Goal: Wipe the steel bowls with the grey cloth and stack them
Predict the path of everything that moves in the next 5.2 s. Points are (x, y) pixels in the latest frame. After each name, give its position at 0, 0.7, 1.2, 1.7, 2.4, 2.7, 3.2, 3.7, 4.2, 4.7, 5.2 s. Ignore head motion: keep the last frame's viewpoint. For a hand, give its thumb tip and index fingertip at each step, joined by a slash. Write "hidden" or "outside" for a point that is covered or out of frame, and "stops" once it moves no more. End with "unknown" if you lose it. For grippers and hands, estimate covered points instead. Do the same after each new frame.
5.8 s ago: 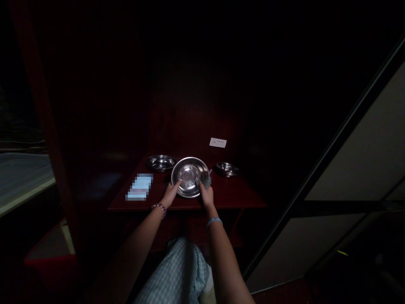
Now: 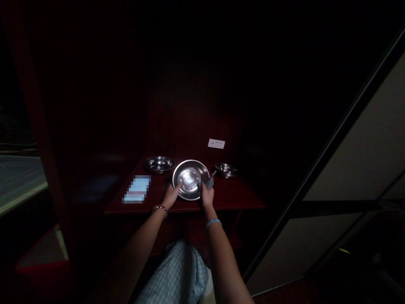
left hand: (182, 182)/(182, 180) (192, 189)/(189, 188) (186, 185)/(186, 183) (177, 182)/(178, 184) (184, 183)/(179, 174) (187, 187)/(184, 180) (183, 183)/(183, 178) (184, 185)/(183, 180) stops

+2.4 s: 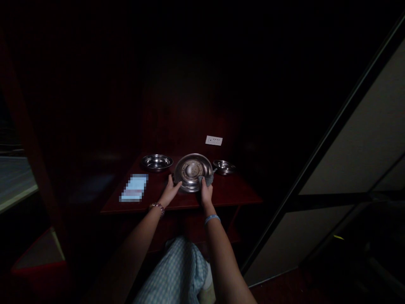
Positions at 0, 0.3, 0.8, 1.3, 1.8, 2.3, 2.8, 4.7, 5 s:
left hand: (182, 181)/(177, 172) (186, 185)/(183, 178) (181, 181)/(181, 176) (182, 182)/(182, 178) (183, 181)/(182, 179) (182, 182)/(182, 179) (182, 182)/(182, 179) (178, 180)/(178, 177) (180, 180)/(179, 174)

